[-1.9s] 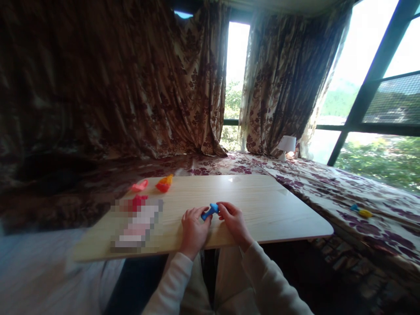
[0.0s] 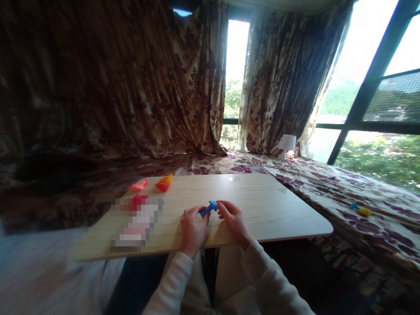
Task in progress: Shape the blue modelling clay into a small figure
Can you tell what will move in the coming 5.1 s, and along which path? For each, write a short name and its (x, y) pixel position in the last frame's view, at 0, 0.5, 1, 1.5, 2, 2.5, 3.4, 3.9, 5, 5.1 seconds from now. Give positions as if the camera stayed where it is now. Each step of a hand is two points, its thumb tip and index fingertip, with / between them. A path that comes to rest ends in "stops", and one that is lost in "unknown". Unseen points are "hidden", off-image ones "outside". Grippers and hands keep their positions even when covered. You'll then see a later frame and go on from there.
left hand: (208, 213)/(207, 209) (209, 214)/(209, 212) (210, 214)/(211, 214) (211, 216)/(211, 216) (207, 208)/(208, 207) (205, 207)/(201, 199) (210, 211)/(207, 204) stops
right hand: (218, 203)/(215, 203) (216, 205)/(215, 203) (216, 206)/(213, 204) (214, 206)/(211, 204) (208, 213)/(210, 207) (216, 206)/(213, 207) (212, 213)/(211, 207) (211, 213)/(210, 208) (214, 209)/(211, 207) (214, 208)/(210, 206)

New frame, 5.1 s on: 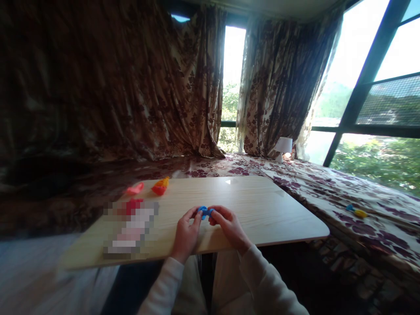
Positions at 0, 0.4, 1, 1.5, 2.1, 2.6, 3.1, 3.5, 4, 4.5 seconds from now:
left hand: (203, 212)/(203, 208) (206, 214)/(202, 209) (206, 216)/(207, 214) (205, 215)/(207, 215) (206, 216)/(207, 215) (203, 215)/(204, 215) (205, 217)/(207, 217) (205, 216)/(207, 215) (208, 218)/(210, 217) (206, 217)/(209, 213)

